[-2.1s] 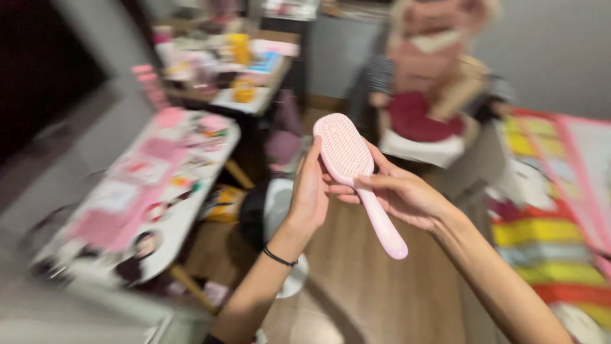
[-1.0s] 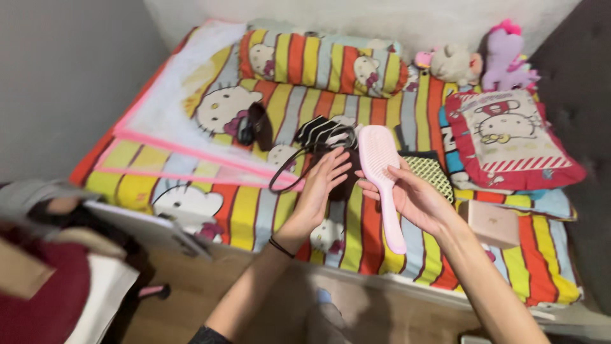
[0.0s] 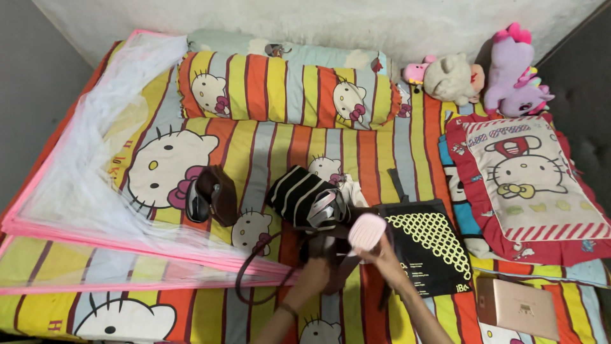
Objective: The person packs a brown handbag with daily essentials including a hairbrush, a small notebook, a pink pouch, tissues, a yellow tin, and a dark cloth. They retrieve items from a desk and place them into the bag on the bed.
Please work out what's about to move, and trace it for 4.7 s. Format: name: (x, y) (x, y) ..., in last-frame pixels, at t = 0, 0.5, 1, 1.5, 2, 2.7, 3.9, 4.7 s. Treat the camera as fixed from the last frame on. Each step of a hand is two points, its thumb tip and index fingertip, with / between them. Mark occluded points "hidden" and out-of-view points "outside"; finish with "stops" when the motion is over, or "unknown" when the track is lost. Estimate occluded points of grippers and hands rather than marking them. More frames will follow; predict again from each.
pink hairbrush: (366, 235) (356, 260) (341, 238) (336, 241) (332, 244) stops
brown handbag: (329, 258) (343, 259) (345, 255) (338, 257) (332, 256) (332, 256) (332, 256) (309, 212)
black and white striped bag: (305, 199) (305, 199) (305, 199) (305, 199) (298, 197) (277, 176) (203, 201) (203, 201)
left hand: (327, 264)/(326, 269) (336, 221)/(334, 205) (331, 234)/(330, 209) (330, 243)/(336, 235) (304, 207)/(290, 209) (258, 182)/(260, 180) (254, 238)/(252, 222) (287, 201)/(283, 193)
right hand: (357, 250)/(368, 226) (351, 269)/(357, 261) (332, 246)/(336, 249) (335, 248)/(345, 247) (333, 202)/(349, 199) (271, 135)/(270, 131) (303, 205)/(306, 193) (337, 221)/(333, 193)

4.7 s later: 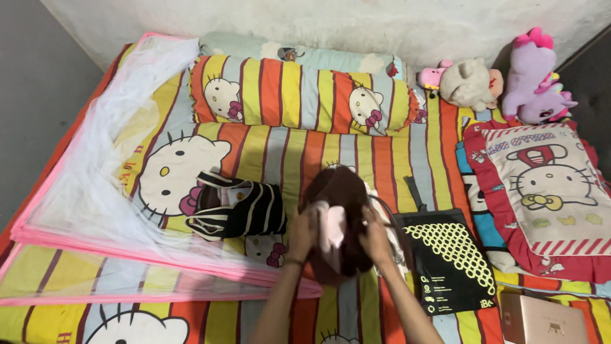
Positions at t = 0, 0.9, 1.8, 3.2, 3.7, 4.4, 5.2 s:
brown handbag: (336, 226) (311, 222) (311, 229) hidden hidden hidden hidden
left hand: (314, 213)/(309, 204) (291, 224)/(281, 211) (352, 235)/(356, 217) outside outside unknown
right hand: (365, 237)/(362, 208) (344, 230)/(345, 221) (390, 256)/(401, 225) outside unknown

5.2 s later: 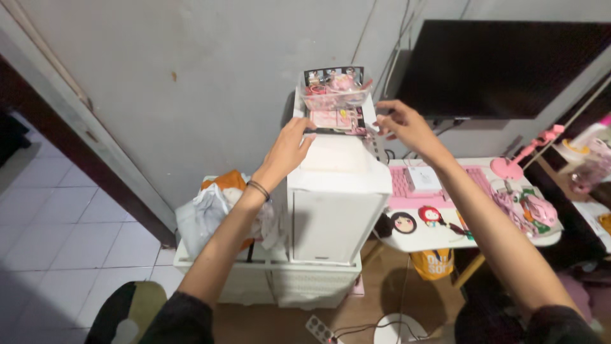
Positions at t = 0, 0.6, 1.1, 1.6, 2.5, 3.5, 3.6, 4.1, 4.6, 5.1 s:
clear plastic box of trinkets: (334, 89) (336, 90) (329, 105) (336, 144) (335, 138) stops
pink ring-binder notebook: (336, 118) (336, 118) (336, 118) (336, 118) (338, 113) (336, 62) (334, 67) (347, 78) (342, 98) (361, 116)
left hand: (313, 136)/(313, 125) (313, 109)/(306, 104) (300, 121)/(296, 115) (314, 168)/(307, 155) (316, 115)/(311, 96) (312, 59)/(321, 60) (310, 56)/(318, 60) (299, 32)/(316, 52) (308, 81)/(308, 72) (336, 97)/(334, 68)
right hand: (382, 121)/(378, 108) (371, 80)/(375, 78) (386, 72)/(376, 81) (361, 101)/(362, 95) (352, 109)/(360, 115) (387, 42)/(364, 59) (397, 36)/(366, 54) (381, 73)/(369, 78) (360, 142)/(361, 139) (387, 131)/(396, 124)

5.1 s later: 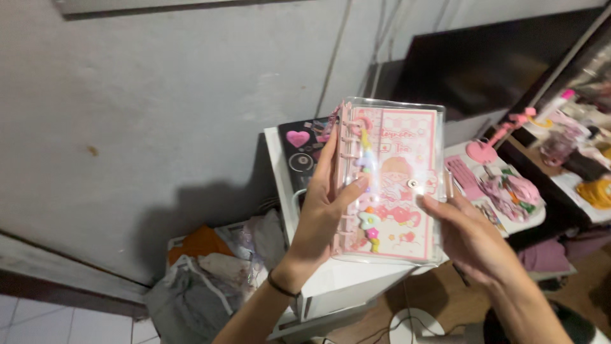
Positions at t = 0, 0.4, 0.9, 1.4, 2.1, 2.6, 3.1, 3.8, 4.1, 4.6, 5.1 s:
pink ring-binder notebook: (390, 182) outside outside outside hidden hidden hidden hidden hidden hidden hidden
left hand: (368, 180)/(344, 124) (504, 251)/(479, 185) outside outside unknown
right hand: (429, 198)/(422, 171) (559, 295)/(539, 250) outside outside unknown

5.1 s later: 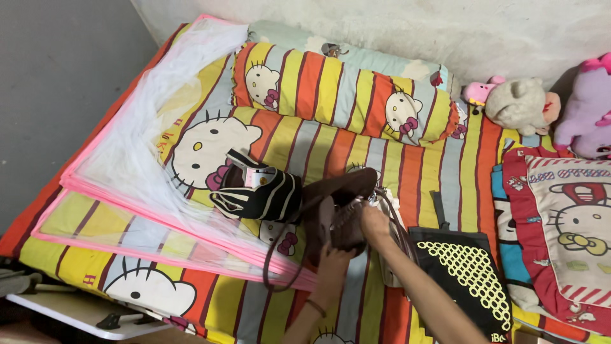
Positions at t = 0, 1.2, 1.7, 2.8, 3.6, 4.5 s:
pink hairbrush: hidden hidden hidden hidden (337, 205) (339, 241)
brown handbag: (338, 216) (329, 217) (337, 228) (342, 228) (335, 226) (330, 225)
pink ring-binder notebook: (347, 225) hidden (306, 235) (303, 219) (292, 215) hidden
left hand: (339, 268)/(353, 251) (301, 238)/(294, 224) (307, 252)/(304, 247) (306, 232)/(301, 224) (293, 226)/(288, 219) (295, 269)/(293, 248)
right hand: (363, 209)/(366, 208) (304, 222)/(302, 215) (307, 219)/(311, 217) (333, 204)/(338, 194) (327, 217)/(329, 211) (345, 260)/(338, 240)

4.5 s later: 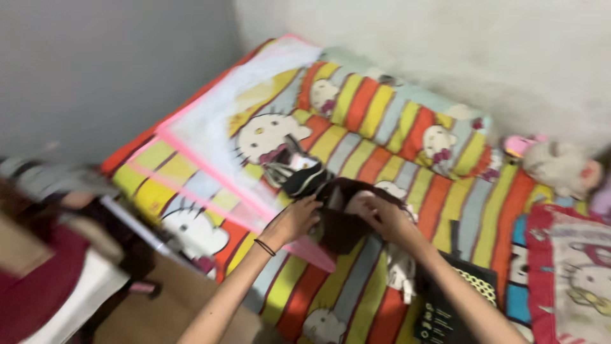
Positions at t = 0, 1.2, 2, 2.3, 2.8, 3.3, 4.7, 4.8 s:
left hand: (317, 220)/(318, 204) outside outside outside outside outside unknown
right hand: (362, 212)/(359, 197) outside outside outside outside outside unknown

